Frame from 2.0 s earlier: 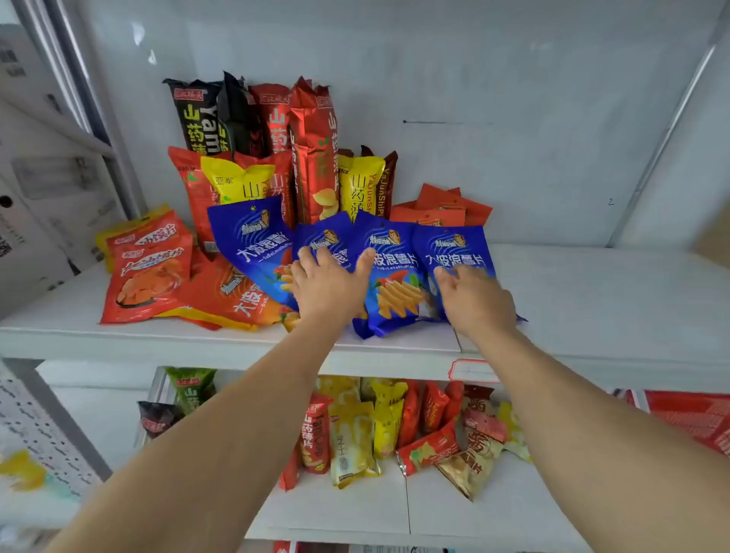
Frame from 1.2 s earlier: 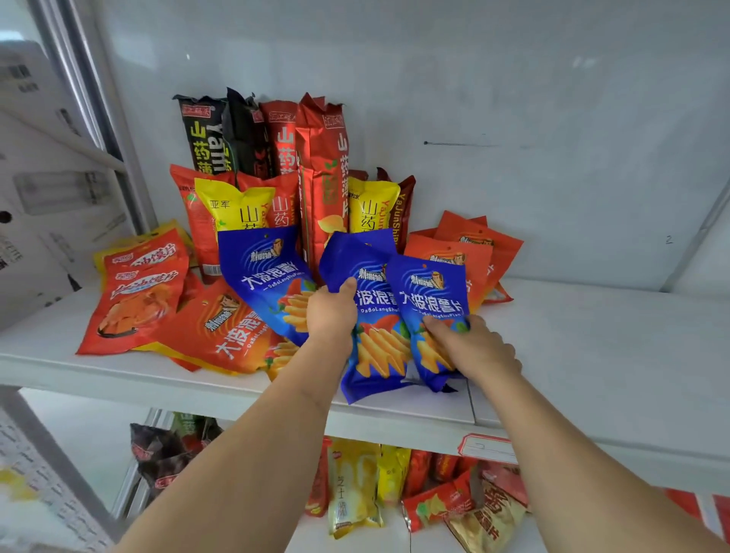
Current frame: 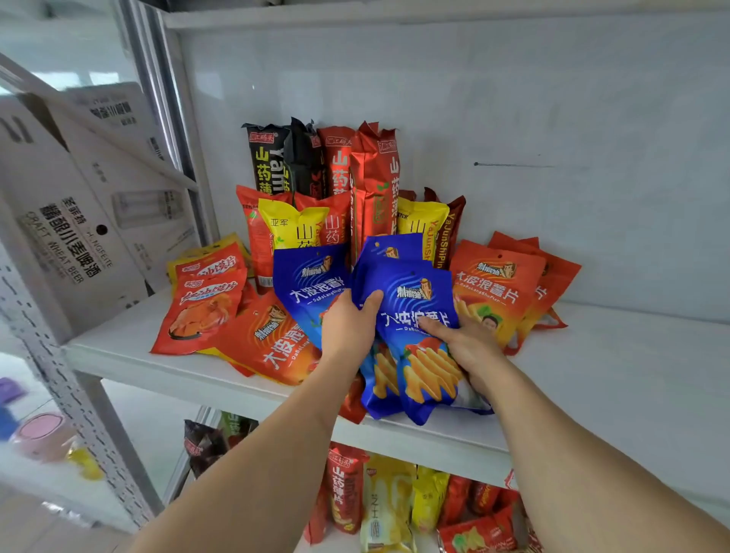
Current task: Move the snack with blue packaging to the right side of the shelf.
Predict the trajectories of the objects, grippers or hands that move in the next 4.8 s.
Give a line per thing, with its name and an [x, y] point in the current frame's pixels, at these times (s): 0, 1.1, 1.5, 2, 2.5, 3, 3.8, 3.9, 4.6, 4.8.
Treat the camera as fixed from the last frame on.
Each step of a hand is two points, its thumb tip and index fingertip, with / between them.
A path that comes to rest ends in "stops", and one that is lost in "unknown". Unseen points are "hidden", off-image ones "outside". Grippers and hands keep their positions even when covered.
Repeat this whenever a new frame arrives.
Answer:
stack of blue chip bags: [405, 325] [395, 325] [383, 328] [372, 345] [366, 350] [415, 362] outside outside outside outside
left hand: [376, 287]/[356, 294] [367, 290]/[326, 276] [347, 291]/[292, 283] [301, 305]/[223, 350] [284, 305]/[294, 318] [371, 333]/[355, 316] outside outside outside outside
right hand: [412, 316]/[425, 315] [414, 302]/[416, 305] [395, 309]/[396, 309] [380, 319]/[388, 315] [373, 331]/[380, 322] [422, 336]/[430, 323] outside outside outside outside

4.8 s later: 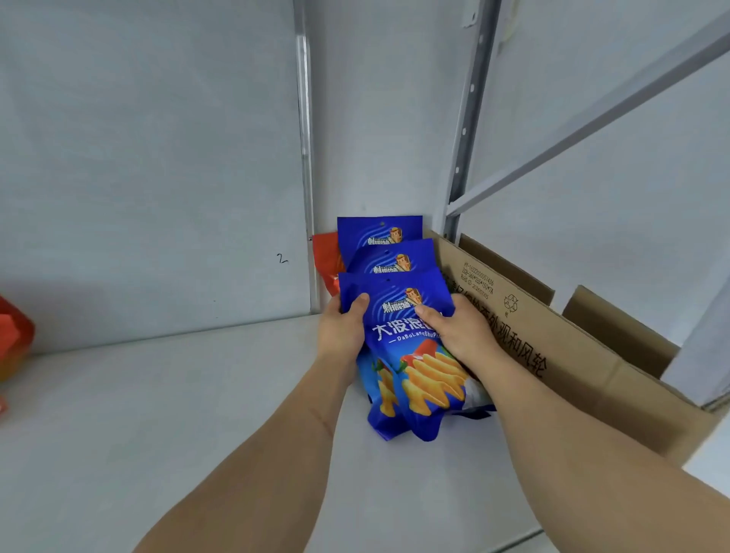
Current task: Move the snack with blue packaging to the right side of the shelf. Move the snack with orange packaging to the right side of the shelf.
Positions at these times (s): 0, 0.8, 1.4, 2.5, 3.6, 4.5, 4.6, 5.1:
stack of blue chip bags: [405, 326] [384, 303] stops
stack of orange chip bags: [14, 340] [14, 340] [14, 340] outside [2, 431] outside outside outside
left hand: [365, 292]/[361, 293] [84, 394]/[81, 394] outside outside outside outside outside outside
right hand: [415, 304]/[429, 306] [206, 355]/[216, 348] outside outside [18, 394]/[33, 409] [17, 385]/[32, 406] [13, 373]/[28, 397] outside

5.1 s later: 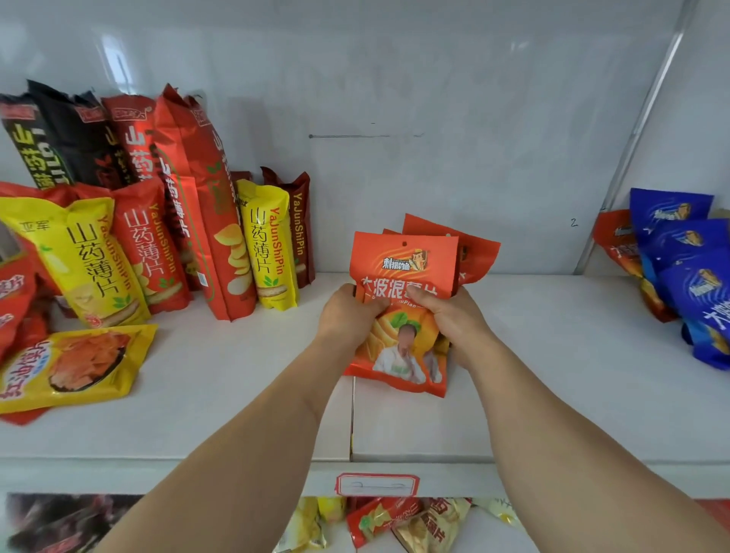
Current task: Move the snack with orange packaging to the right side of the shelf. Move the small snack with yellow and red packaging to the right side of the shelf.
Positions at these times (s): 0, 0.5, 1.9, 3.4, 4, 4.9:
stack of orange chip bags: [408, 306] [329, 322] [100, 397] [626, 274] [627, 302] hidden
left hand: [387, 292]/[368, 291] [288, 288]/[291, 306] [17, 332]/[63, 342] [546, 273]/[533, 280] [495, 293]/[478, 300] [119, 387]/[110, 394]
right hand: [403, 289]/[415, 277] [343, 302]/[356, 282] [120, 371]/[154, 352] [634, 256]/[640, 245] [596, 233]/[596, 212] [221, 353]/[228, 354]

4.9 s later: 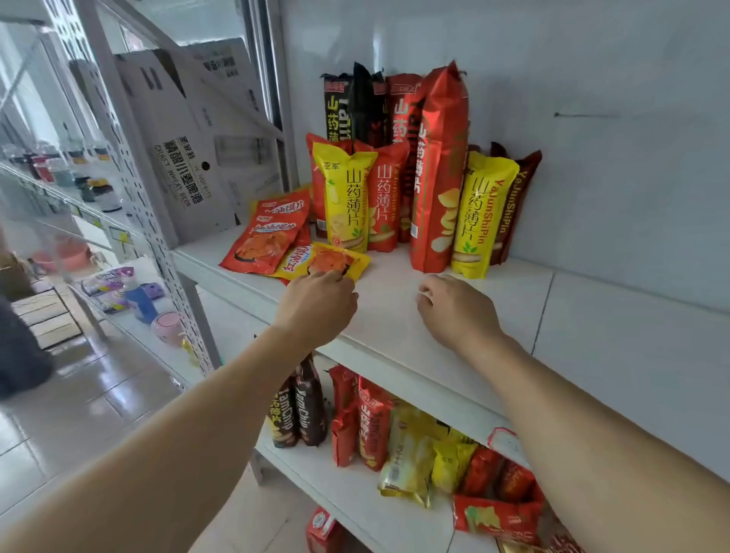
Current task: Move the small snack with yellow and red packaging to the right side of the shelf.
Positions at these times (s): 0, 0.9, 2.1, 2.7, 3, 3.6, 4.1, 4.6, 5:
stack of small red and yellow snack packets: [279, 242] [281, 244] [282, 247] [255, 245] [258, 242] [259, 241] [259, 243] [257, 242] [251, 235]
left hand: [355, 286]/[345, 290] [269, 228]/[255, 228] [253, 223]/[241, 222] [246, 226]/[246, 225] [250, 223]/[253, 222] [257, 221]/[257, 221] [251, 224]/[255, 223] [251, 224]/[255, 224] [246, 219]/[247, 216]
right hand: [422, 290]/[424, 294] [311, 252]/[350, 253] [303, 243]/[317, 258] [275, 210]/[291, 227] [267, 190]/[294, 211] [272, 191]/[264, 208] [297, 201]/[305, 226] [285, 248]/[283, 248] [309, 238]/[303, 238]

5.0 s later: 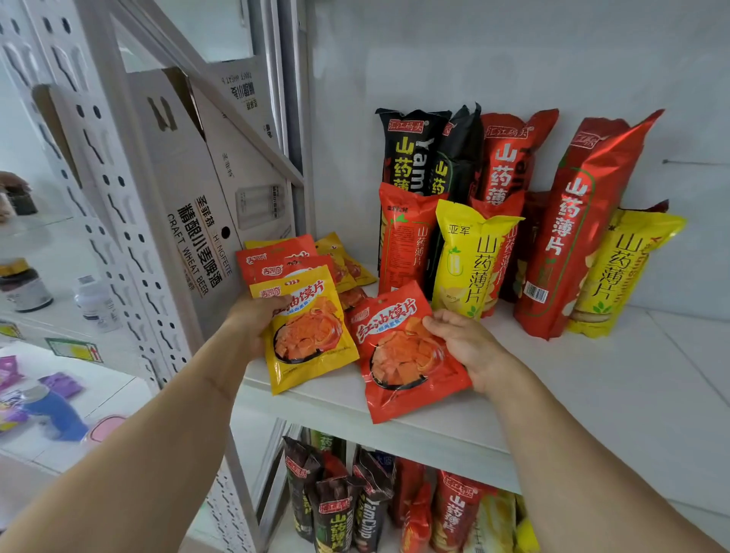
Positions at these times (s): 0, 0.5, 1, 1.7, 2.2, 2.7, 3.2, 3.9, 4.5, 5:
stack of small red and yellow snack packets: [308, 322] [349, 348] [363, 374] outside outside outside outside stops
small yellow and red snack packets: [340, 265] [340, 265] [340, 265] [340, 265] [340, 265] [340, 265] [340, 265] [340, 265] [340, 265] [322, 274]
left hand: [299, 301]/[292, 294] [308, 289]/[306, 299] [342, 322]/[333, 317] outside/[695, 407] outside outside outside [544, 407]/[546, 414] [336, 321]/[326, 317] [297, 263]/[283, 271]
right hand: [420, 322]/[419, 325] [374, 331]/[376, 334] [388, 329]/[393, 340] outside outside outside outside [635, 401]/[610, 394] [387, 324]/[387, 315] [329, 261]/[340, 260]

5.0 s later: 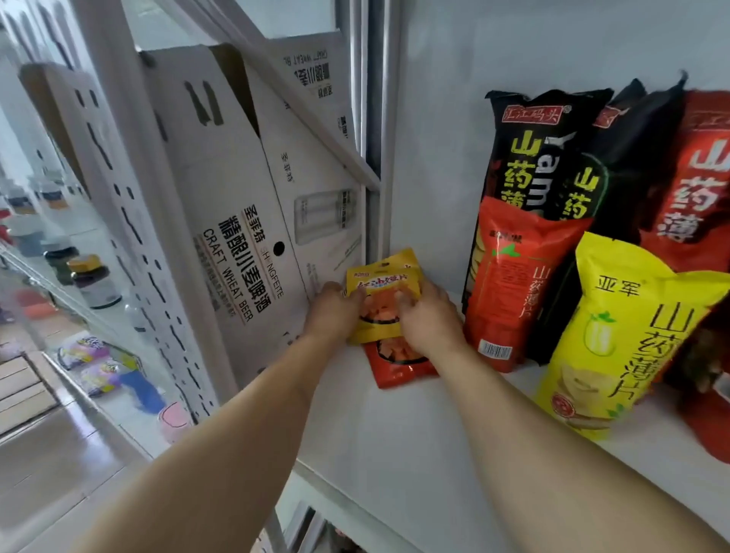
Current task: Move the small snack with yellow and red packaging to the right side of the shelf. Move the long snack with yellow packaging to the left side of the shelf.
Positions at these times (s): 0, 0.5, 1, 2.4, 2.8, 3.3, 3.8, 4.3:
small yellow and red snack packets: [388, 314] [393, 324] [389, 338] hidden hidden outside hidden hidden
left hand: [361, 288]/[344, 294] [369, 286]/[368, 297] [364, 290]/[367, 286] outside outside outside outside outside
right hand: [400, 290]/[415, 288] [396, 278]/[424, 289] [380, 307]/[394, 308] unknown

